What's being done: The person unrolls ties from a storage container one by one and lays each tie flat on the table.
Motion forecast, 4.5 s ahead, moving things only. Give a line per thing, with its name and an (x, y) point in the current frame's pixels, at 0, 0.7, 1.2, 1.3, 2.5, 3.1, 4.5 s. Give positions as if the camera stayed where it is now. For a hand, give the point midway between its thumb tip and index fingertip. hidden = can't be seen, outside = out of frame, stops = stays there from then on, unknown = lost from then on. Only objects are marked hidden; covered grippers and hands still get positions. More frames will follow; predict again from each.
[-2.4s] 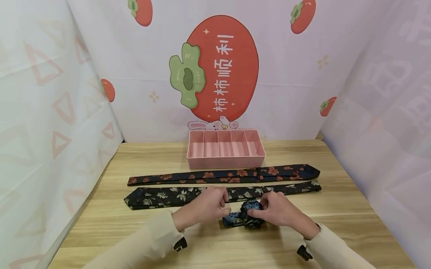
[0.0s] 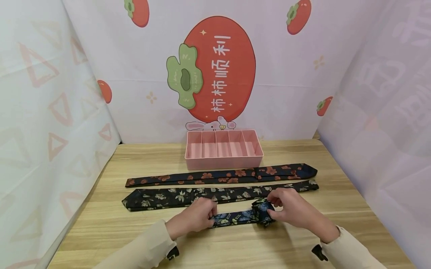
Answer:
navy tie with blue floral pattern: (245, 216) (242, 217) (242, 218) (241, 218) (235, 218) (235, 217) (231, 216)
left hand: (215, 221) (213, 221) (204, 222) (200, 222) (190, 222) (181, 223) (173, 222)
right hand: (267, 208) (257, 209) (270, 209) (274, 208) (269, 211) (283, 207) (278, 207)

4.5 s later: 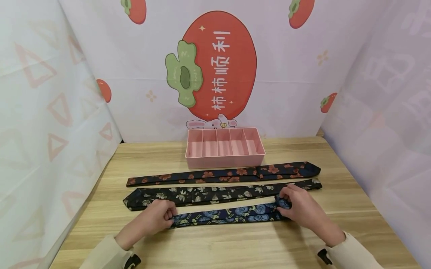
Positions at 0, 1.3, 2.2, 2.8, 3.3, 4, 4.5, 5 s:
navy tie with blue floral pattern: (232, 215) (226, 214) (224, 215) stops
left hand: (174, 222) (157, 221) (154, 222) (147, 222) (145, 222) (140, 222) (134, 222) (128, 222)
right hand: (280, 207) (282, 204) (282, 206) (298, 203) (287, 205) (300, 202) (294, 205) (308, 205)

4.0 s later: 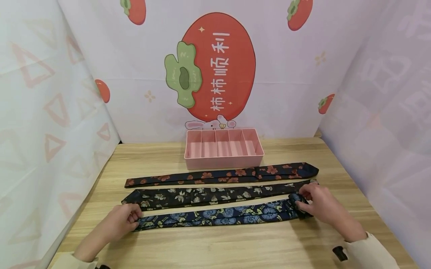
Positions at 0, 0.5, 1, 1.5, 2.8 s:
left hand: (138, 223) (133, 224) (126, 223) (126, 223) (118, 224)
right hand: (299, 202) (293, 206) (306, 205) (298, 205) (321, 195)

